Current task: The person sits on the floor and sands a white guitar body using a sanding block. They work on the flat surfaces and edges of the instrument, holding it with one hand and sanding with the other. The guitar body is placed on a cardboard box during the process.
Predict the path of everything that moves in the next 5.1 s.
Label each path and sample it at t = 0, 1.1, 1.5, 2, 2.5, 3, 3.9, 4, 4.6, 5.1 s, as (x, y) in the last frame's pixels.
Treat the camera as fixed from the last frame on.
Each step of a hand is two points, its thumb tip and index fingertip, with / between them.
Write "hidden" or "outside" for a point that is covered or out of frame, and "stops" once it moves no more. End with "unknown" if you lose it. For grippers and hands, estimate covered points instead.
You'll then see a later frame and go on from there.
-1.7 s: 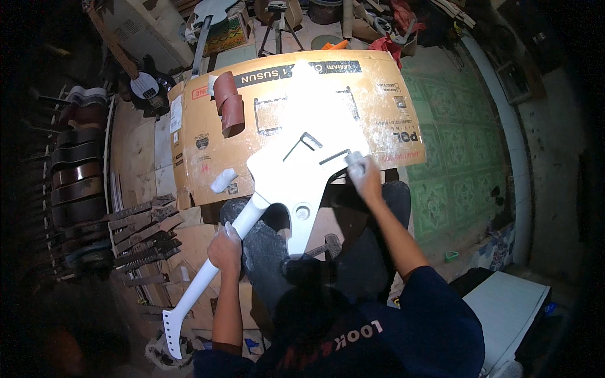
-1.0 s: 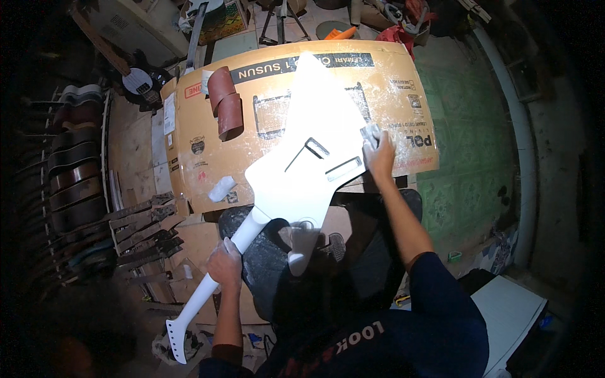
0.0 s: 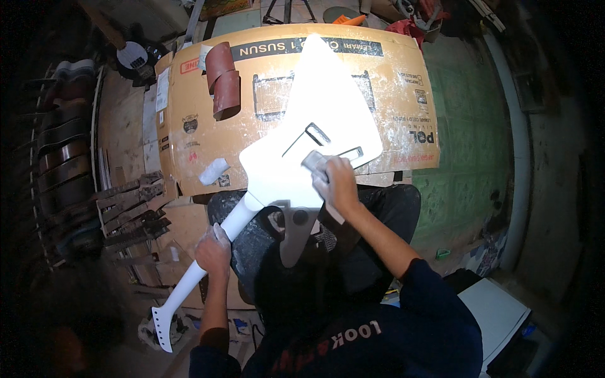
gray sanding block: (317, 164) (294, 123) (263, 179) (268, 141) (263, 161) (269, 184) (285, 192) (298, 165) (357, 152) (378, 173)
left hand: (216, 227)/(215, 236) (224, 228)/(221, 234) (228, 234)/(219, 223) (227, 233)/(219, 231) (222, 224)/(222, 230) (225, 219)/(225, 228) (224, 219)/(223, 228) (225, 219)/(223, 228) (226, 188)/(214, 183) (337, 212)/(334, 181)
right hand: (321, 169)/(329, 163) (290, 147)/(295, 137) (268, 188)/(270, 177) (271, 155)/(279, 150) (269, 173)/(273, 163) (275, 194)/(281, 186) (289, 202)/(293, 192) (299, 176)/(305, 167) (350, 157)/(362, 151) (372, 173)/(381, 173)

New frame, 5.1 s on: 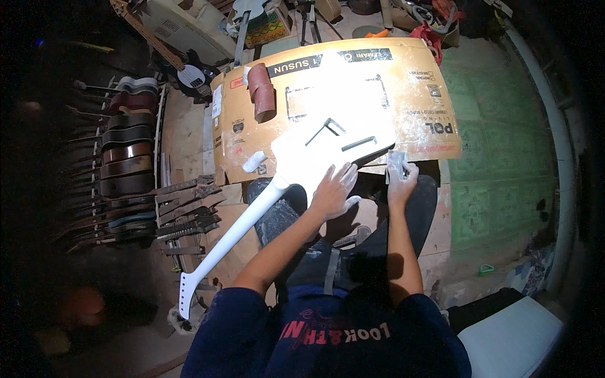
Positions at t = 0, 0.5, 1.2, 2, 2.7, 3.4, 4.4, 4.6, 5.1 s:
gray sanding block: (397, 164) (386, 162) (382, 163) (319, 227) (323, 221) (327, 204) (317, 217) (320, 199) (321, 210)
left hand: (358, 201)/(355, 171) (310, 166)/(296, 145) (317, 174)/(308, 153) (308, 154)/(303, 135) stops
right hand: (391, 165)/(400, 165) (380, 163)/(390, 162) (376, 162)/(386, 161) (325, 235)/(313, 222) (329, 232)/(327, 212) (328, 217)/(325, 202) (321, 232)/(318, 218) (323, 211)/(320, 196) (322, 222)/(320, 209)

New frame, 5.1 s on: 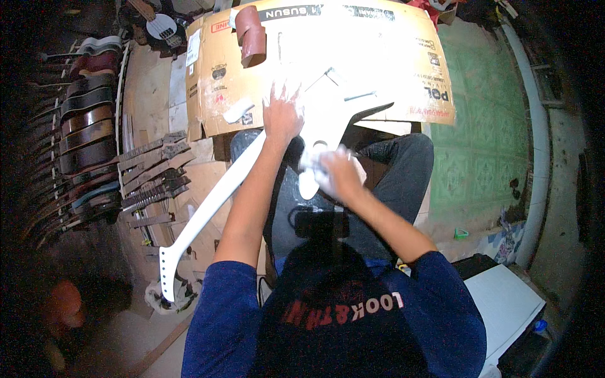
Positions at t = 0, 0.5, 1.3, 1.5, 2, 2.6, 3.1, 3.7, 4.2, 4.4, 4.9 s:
gray sanding block: (317, 163) (330, 171) (371, 118) (344, 135) (382, 112) (353, 92) (381, 65) (304, 89) (290, 107) (291, 121) (283, 99)
right hand: (318, 177)/(315, 163) (330, 182)/(325, 169) (361, 123)/(372, 112) (341, 139)/(353, 122) (378, 115)/(386, 110) (351, 100)/(351, 88) (381, 75)/(386, 62) (307, 95)/(305, 92) (297, 119)/(292, 105) (298, 133)/(293, 120) (288, 114)/(283, 98)

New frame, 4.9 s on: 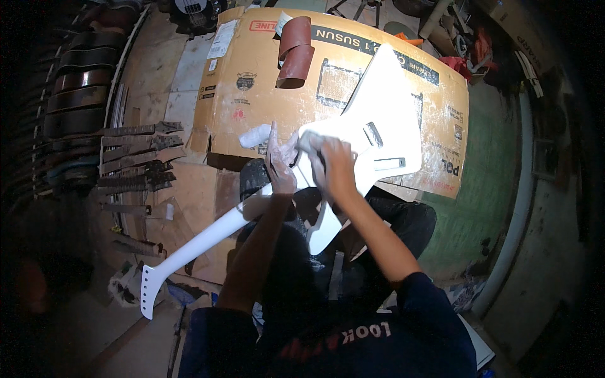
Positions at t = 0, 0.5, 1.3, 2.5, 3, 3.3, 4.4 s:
gray sanding block: (313, 143) (313, 170) (326, 167) (395, 172) (399, 182) stops
left hand: (270, 146)/(271, 123) (265, 140)/(272, 122) (278, 140)/(281, 123) (334, 155)/(326, 127) (305, 129)/(295, 103) (358, 216)/(364, 189) (304, 153)/(295, 126)
right hand: (314, 160)/(314, 142) (316, 185)/(315, 170) (328, 180)/(331, 165) (383, 171)/(395, 165) (388, 179)/(398, 176) (390, 175)/(399, 173) (405, 179)/(400, 174)

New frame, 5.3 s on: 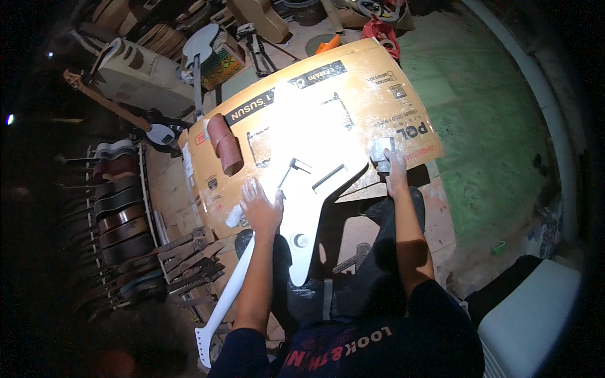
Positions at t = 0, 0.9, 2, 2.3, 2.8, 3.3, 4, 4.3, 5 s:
small gray sandpaper piece: (383, 166) (334, 220) (309, 260) (306, 253) (306, 256) (299, 233) (298, 233) (296, 233) (304, 224)
left hand: (278, 194)/(252, 181) (288, 202)/(265, 183) (292, 205)/(270, 183) (291, 205)/(270, 183) (289, 205)/(271, 184) (285, 203)/(271, 183) stops
right hand: (386, 149)/(382, 149) (339, 229)/(338, 221) (314, 263)/(305, 257) (311, 260)/(302, 256) (311, 262)/(302, 256) (307, 247)/(299, 240) (306, 247)/(298, 240) (304, 246)/(296, 239) (307, 234)/(299, 225)

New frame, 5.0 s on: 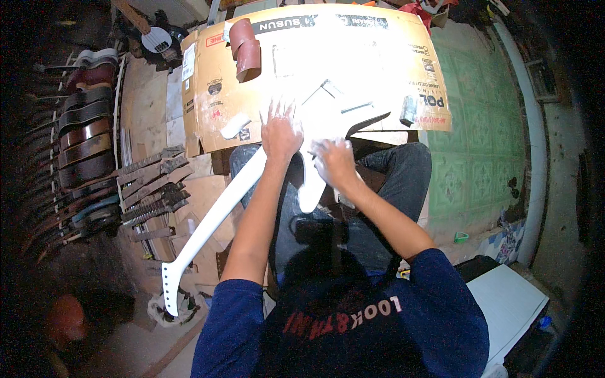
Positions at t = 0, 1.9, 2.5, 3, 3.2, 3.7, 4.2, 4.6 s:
small gray sandpaper piece: (315, 148) (326, 109) (326, 107) (322, 111) (329, 104) (383, 123) (374, 124) (375, 122)
left hand: (297, 120)/(291, 100) (295, 123)/(290, 103) (298, 122)/(293, 100) (297, 124)/(292, 101) (297, 123)/(291, 102) (315, 135)/(309, 118) (334, 117)/(325, 98) (323, 137)/(304, 114)
right hand: (315, 161)/(309, 149) (325, 113)/(332, 113) (331, 111)/(333, 111) (321, 117)/(327, 115) (324, 114)/(328, 112) (387, 135)/(384, 132) (378, 134)/(375, 127) (377, 131)/(374, 128)

